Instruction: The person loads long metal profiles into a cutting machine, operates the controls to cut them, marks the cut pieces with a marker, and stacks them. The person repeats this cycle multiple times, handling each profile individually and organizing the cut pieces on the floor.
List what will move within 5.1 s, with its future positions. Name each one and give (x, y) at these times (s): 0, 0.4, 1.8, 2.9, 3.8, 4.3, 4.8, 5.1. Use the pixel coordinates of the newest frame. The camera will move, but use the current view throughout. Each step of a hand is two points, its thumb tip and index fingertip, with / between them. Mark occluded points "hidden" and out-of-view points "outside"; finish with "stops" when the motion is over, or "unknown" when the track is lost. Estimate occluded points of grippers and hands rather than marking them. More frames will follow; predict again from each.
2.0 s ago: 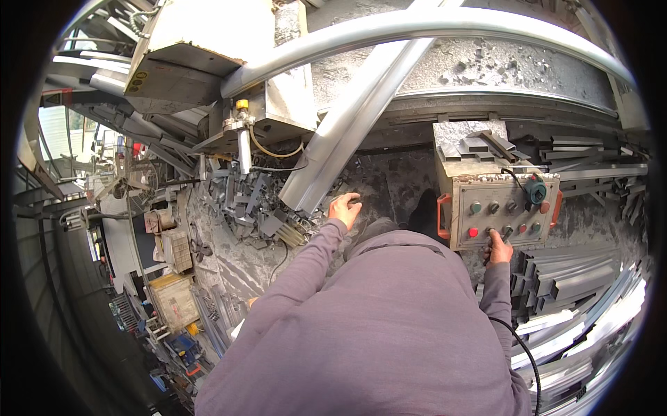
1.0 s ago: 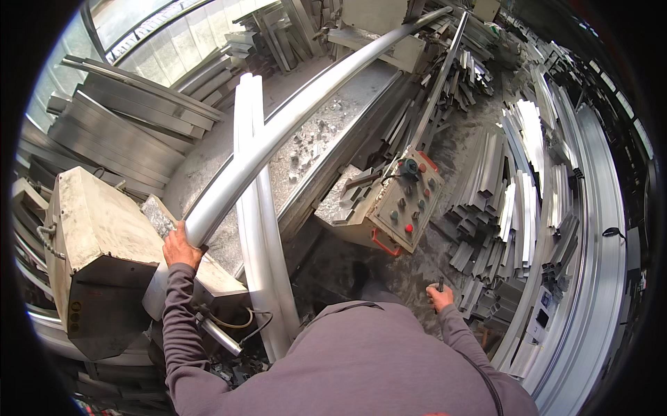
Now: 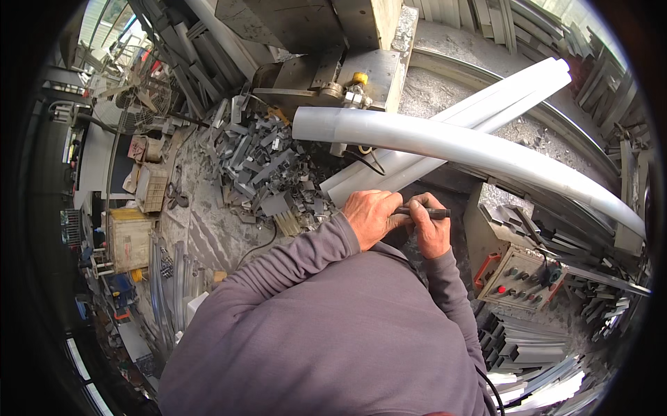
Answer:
black marker pen: (427, 212) (465, 187) (333, 139) (327, 142) (358, 137) (365, 139) stops
black marker cap: (399, 210) (302, 200) (264, 177) (274, 181) (282, 184) (284, 184) (288, 185) (289, 185)
left hand: (407, 220)/(392, 209) (312, 190)/(302, 213) (275, 177)/(266, 181) (285, 183)/(277, 186) (292, 187)/(285, 189) (296, 186)/(288, 188) (301, 187)/(291, 189) (302, 187)/(292, 189)
right hand: (413, 203)/(410, 210) (456, 171)/(449, 178) (327, 131)/(330, 126) (321, 137)/(324, 131) (352, 132)/(358, 124) (359, 133)/(363, 126) stops

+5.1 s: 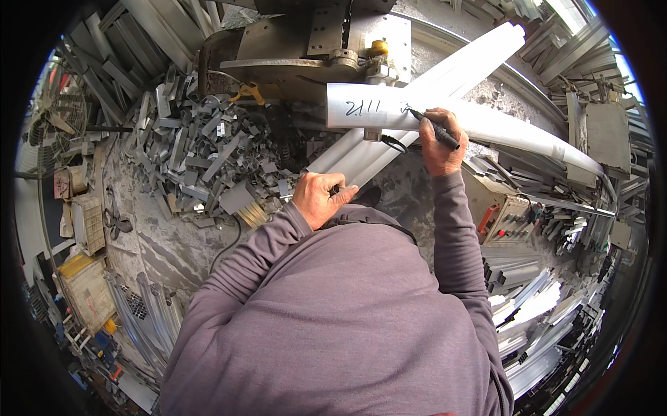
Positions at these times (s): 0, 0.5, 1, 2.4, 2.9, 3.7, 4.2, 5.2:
long silver metal profile: (496, 125) (496, 125) (496, 125) (496, 125) (496, 125) (496, 125) (514, 129) (438, 202)
black marker pen: (435, 129) (443, 127) (454, 130) (453, 133) (437, 177) (449, 216) (516, 238) hidden
black marker cap: (333, 190) (335, 191) (338, 190) (341, 191) (381, 173) (432, 206) (505, 234) hidden
left hand: (358, 190)/(335, 194) (359, 190)/(336, 193) (362, 190)/(338, 193) (363, 191)/(341, 193) (394, 181)/(382, 169) (428, 202)/(430, 193) (482, 168)/(507, 157) (446, 239)/(462, 224)
right hand: (425, 123)/(427, 117) (434, 120)/(437, 116) (443, 118)/(445, 115) (447, 124)/(449, 123) (427, 168)/(426, 175) (444, 202)/(438, 208) (510, 230)/(506, 235) (551, 192)/(548, 185)

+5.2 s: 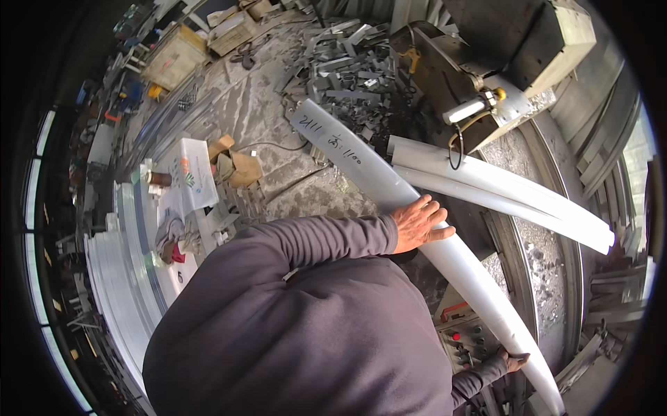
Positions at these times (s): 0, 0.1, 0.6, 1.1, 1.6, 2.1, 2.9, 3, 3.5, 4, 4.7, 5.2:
long silver metal profile: (443, 248) (430, 222) (279, 150) (225, 117) (196, 83) (163, 75) (168, 74) (166, 75) (160, 77) (158, 82) (158, 106) (168, 106)
left hand: (429, 231)/(453, 227) (385, 191)/(402, 178) (268, 170)/(267, 150) (230, 121)/(234, 101) (198, 95)/(202, 75) (148, 90)/(150, 75) (168, 70)/(176, 71) (166, 71)/(173, 73) (167, 66)/(174, 67) (165, 75)/(170, 77) (166, 87)/(170, 91) (189, 71)/(195, 74)
right hand: (529, 347)/(530, 343) (523, 334)/(524, 323) (349, 237)/(366, 205) (260, 128)/(262, 119) (209, 63)/(211, 42) (215, 27)/(217, 18) (213, 25)/(211, 22) (206, 27)/(204, 25) (185, 38)/(183, 37) (188, 34)/(187, 34) (175, 84)/(173, 84) (184, 85)/(180, 86)

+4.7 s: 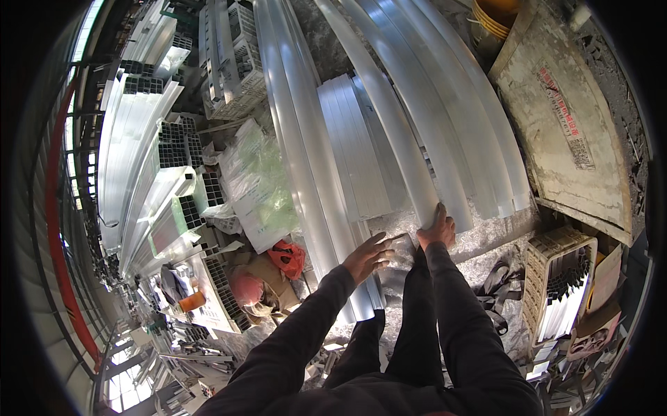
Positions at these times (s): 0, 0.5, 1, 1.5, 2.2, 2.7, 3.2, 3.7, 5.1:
long silver metal profile: (390, 109) (405, 126) (393, 113) (393, 114) (369, 95) (369, 95) (369, 95) (369, 95) hidden
left hand: (379, 248)/(384, 234) (340, 370)/(339, 365) (337, 361)/(336, 358) (331, 360)/(330, 355) (322, 386)/(316, 379) (318, 385)/(316, 381) outside outside outside
right hand: (425, 227)/(442, 200) (435, 219)/(449, 194) (429, 230)/(446, 206) (437, 256)/(454, 236) (434, 272)/(447, 261) (481, 305)/(493, 291) (326, 368)/(326, 355) (305, 357)/(305, 349) (202, 347)/(203, 343)

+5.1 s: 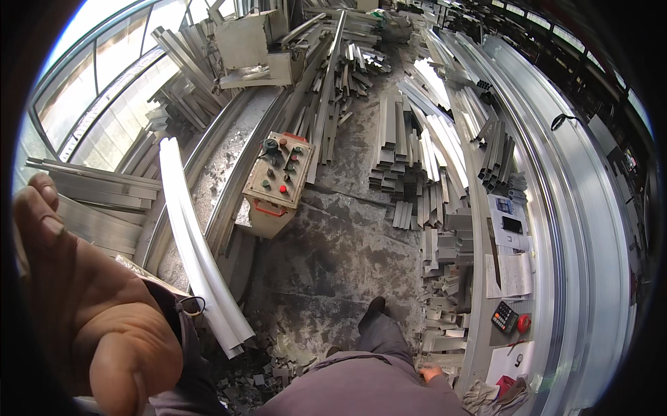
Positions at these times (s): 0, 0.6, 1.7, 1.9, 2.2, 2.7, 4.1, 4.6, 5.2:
shorter silver metal profile: (302, 28) (302, 28) (302, 28) (302, 28) (302, 24) (299, 28) (330, 35) (338, 46) (341, 49)
left hand: (141, 316)/(45, 234) (293, 123)/(296, 128) (306, 50)/(305, 51) (302, 41)/(299, 43) (286, 39)/(280, 43) (275, 46)/(272, 50) (341, 56)/(341, 58) (341, 76)/(342, 79) (345, 73)/(346, 77)
right hand: (419, 370)/(423, 366) (431, 198)/(434, 197) (390, 94)/(391, 95) (397, 86)/(399, 87) (412, 92)/(413, 93) (399, 70)/(401, 73) (327, 36)/(327, 40) (338, 51)/(338, 56) (341, 56)/(342, 61)

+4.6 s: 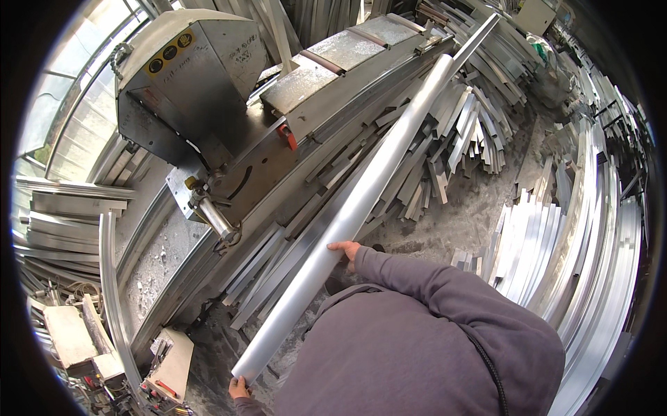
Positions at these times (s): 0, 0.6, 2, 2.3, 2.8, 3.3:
shorter silver metal profile: (352, 213) (368, 206) (322, 188) (325, 174) (358, 151) (358, 151)
left hand: (239, 373)/(241, 374) (252, 369)/(254, 369) (254, 277)/(251, 281) (246, 259)/(246, 266) (312, 280)/(308, 281) (396, 195)/(393, 189)
right hand: (328, 244)/(328, 246) (348, 235)/(348, 238) (438, 270)/(444, 261) (446, 308)/(450, 300) (451, 298)/(453, 291) (494, 253)/(494, 249)

